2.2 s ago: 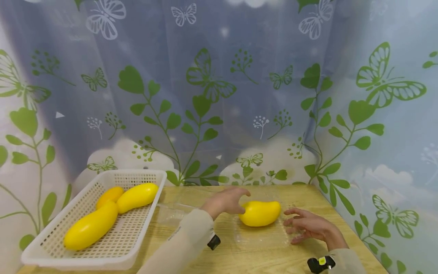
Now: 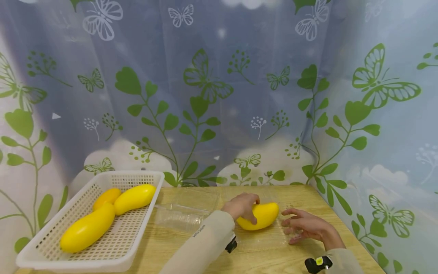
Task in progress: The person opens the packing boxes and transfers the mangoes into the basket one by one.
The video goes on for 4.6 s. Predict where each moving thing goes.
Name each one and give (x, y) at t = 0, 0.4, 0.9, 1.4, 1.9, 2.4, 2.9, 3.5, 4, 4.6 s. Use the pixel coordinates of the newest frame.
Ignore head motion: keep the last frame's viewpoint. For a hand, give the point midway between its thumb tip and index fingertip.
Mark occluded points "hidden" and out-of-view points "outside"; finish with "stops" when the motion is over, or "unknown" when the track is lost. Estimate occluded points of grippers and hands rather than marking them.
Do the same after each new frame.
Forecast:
yellow mango: (257, 216) (257, 216) (258, 216) (259, 214) (258, 212) (255, 210) (250, 208) (246, 205) (244, 204) (236, 203)
left hand: (256, 210) (256, 210) (257, 210) (257, 208) (256, 206) (253, 205) (248, 203) (244, 200) (241, 198) (233, 199)

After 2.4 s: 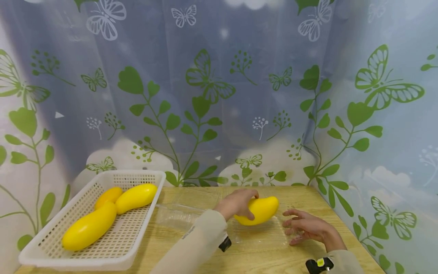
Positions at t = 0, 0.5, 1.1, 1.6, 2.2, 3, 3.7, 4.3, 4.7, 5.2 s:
yellow mango: (257, 211) (252, 208) (247, 205) (245, 204) (237, 203) (225, 201) (217, 196) (207, 194) (202, 192) (192, 189)
left hand: (254, 205) (249, 203) (245, 200) (242, 199) (234, 199) (222, 196) (215, 192) (206, 189) (201, 188) (192, 184)

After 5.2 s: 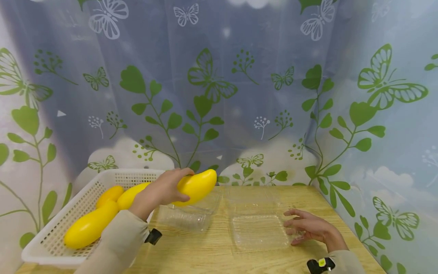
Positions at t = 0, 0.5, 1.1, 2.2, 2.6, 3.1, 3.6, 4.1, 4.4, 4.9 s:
yellow mango: (194, 188) (183, 187) (175, 188) (157, 189) (153, 189) (144, 190) (138, 193) (134, 196) (132, 201) (130, 203)
left hand: (194, 184) (185, 184) (177, 185) (160, 186) (155, 186) (147, 186) (140, 190) (138, 192) (136, 196) (135, 198)

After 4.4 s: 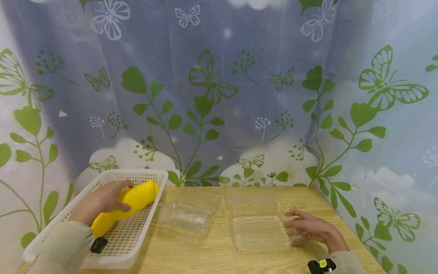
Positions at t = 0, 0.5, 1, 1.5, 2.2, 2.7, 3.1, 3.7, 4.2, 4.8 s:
yellow mango: (133, 201) (131, 203) (131, 207) (131, 210) (129, 218) (129, 219) (129, 218) (129, 219) stops
left hand: (137, 196) (136, 198) (137, 201) (137, 205) (136, 210) stops

